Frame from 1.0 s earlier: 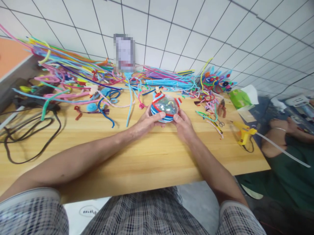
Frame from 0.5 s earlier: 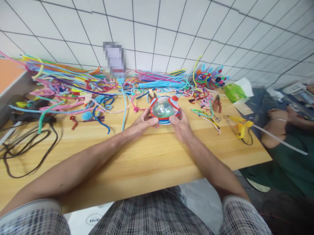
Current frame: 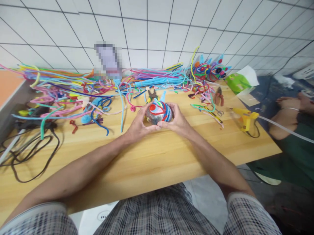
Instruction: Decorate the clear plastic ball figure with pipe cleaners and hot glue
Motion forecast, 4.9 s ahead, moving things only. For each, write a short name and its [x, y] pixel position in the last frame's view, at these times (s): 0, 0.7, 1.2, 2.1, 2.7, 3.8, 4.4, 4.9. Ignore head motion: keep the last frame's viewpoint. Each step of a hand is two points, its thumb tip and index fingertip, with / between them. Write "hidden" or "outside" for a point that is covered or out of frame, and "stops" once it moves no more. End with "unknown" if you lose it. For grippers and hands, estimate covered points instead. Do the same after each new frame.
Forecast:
clear plastic ball figure decorated with pipe cleaners: [158, 112] [158, 113] [158, 114] [164, 109] [164, 110] [158, 115] [157, 117] [158, 118]
left hand: [161, 129]/[155, 104] [161, 128]/[154, 106] [160, 128]/[154, 105] [160, 120]/[157, 104] [157, 118]/[162, 109] [163, 127]/[155, 103] [160, 124]/[158, 105] [161, 124]/[156, 105]
right hand: [156, 125]/[164, 105] [160, 120]/[161, 104] [160, 120]/[160, 104] [176, 105]/[167, 101] [175, 106]/[167, 102] [159, 117]/[160, 106] [159, 118]/[157, 107] unknown

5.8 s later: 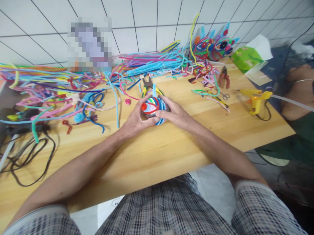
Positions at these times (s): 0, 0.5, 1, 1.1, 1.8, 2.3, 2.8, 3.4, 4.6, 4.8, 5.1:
yellow hot glue gun: [258, 99] [258, 99] [258, 99] [258, 99] [247, 90] [193, 110] [191, 116] [187, 119] [185, 119] stops
left hand: [159, 121]/[153, 95] [159, 121]/[152, 97] [158, 122]/[150, 97] [158, 123]/[150, 97] [159, 125]/[152, 99] [159, 124]/[153, 98] [159, 125]/[152, 98] stops
right hand: [154, 113]/[153, 94] [155, 118]/[152, 93] [174, 102]/[173, 90] [211, 93]/[210, 98] [216, 95]/[215, 95] [189, 121]/[189, 123] [188, 123]/[185, 121] [186, 125]/[183, 121] stops

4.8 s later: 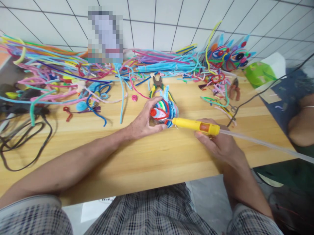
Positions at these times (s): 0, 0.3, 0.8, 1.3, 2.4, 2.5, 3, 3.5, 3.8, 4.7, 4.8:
yellow hot glue gun: [199, 126] [199, 126] [200, 126] [201, 125] [269, 115] stops
right hand: [194, 132]/[190, 127] [194, 132]/[191, 127] [195, 132]/[192, 128] [196, 132]/[195, 131] [246, 113]/[248, 112] [232, 116]/[234, 114] [166, 127]/[170, 126] [168, 125]/[171, 122] [169, 125]/[172, 121] [170, 119]/[177, 111] [170, 119]/[178, 111]

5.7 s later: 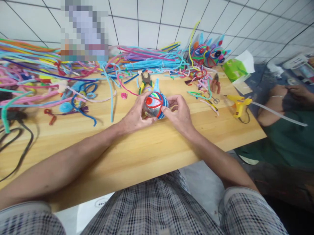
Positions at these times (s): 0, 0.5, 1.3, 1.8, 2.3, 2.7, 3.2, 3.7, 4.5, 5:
clear plastic ball figure decorated with pipe cleaners: [156, 104] [156, 105] [157, 105] [160, 102] [159, 94] [147, 93] [149, 95] [152, 94] [152, 94] [154, 92]
left hand: [158, 121]/[155, 92] [161, 118]/[154, 93] [162, 118]/[154, 92] [153, 105]/[150, 91] unknown
right hand: [162, 108]/[167, 101] [162, 108]/[167, 102] [161, 108]/[167, 99] [169, 99]/[167, 97] [171, 94]/[169, 96] [161, 91]/[159, 93] [160, 94]/[159, 95] [165, 94]/[163, 96] [165, 94]/[159, 91] [167, 94]/[162, 87]

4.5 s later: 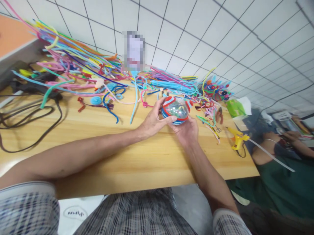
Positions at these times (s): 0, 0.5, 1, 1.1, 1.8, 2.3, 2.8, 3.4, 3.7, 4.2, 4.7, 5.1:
clear plastic ball figure decorated with pipe cleaners: [175, 110] [176, 110] [174, 111] [174, 111] [177, 110] [177, 110] [191, 84] [205, 70] [201, 75] [202, 75] [196, 78] [190, 80]
left hand: [178, 119]/[171, 97] [175, 115]/[172, 98] [177, 121]/[170, 98] [177, 122]/[170, 98] [178, 120]/[174, 104] [179, 121]/[175, 104] [199, 102]/[189, 69] [210, 81]/[200, 55] [206, 83]/[197, 61] [200, 79]/[194, 61] [200, 91]/[190, 66] [198, 96]/[183, 69]
right hand: [186, 114]/[180, 109] [185, 114]/[182, 107] [184, 115]/[181, 113] [184, 115]/[181, 113] [187, 115]/[183, 109] [187, 115]/[183, 110] [203, 94]/[198, 90] [217, 81]/[210, 77] [212, 82]/[208, 76] [214, 84]/[207, 80] [210, 86]/[203, 83] [205, 87]/[197, 86]

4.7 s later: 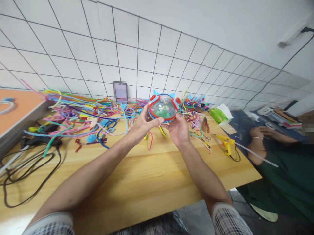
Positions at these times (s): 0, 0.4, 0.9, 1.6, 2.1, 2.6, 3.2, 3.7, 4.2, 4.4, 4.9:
left hand: [165, 119]/[158, 100] [166, 122]/[155, 102] [165, 122]/[154, 103] [167, 123]/[151, 101] [169, 123]/[152, 99] [170, 123]/[157, 102] [157, 116]/[156, 102] [156, 118]/[156, 106] [165, 122]/[157, 109] [164, 121]/[155, 110] [161, 120]/[157, 106]
right hand: [174, 113]/[171, 110] [171, 114]/[168, 112] [169, 115]/[168, 111] [170, 116]/[168, 110] [170, 118]/[171, 110] [167, 120]/[170, 111] [171, 116]/[171, 110] [168, 118]/[173, 109] [164, 120]/[170, 109] [164, 120]/[169, 109] [165, 118]/[167, 106]

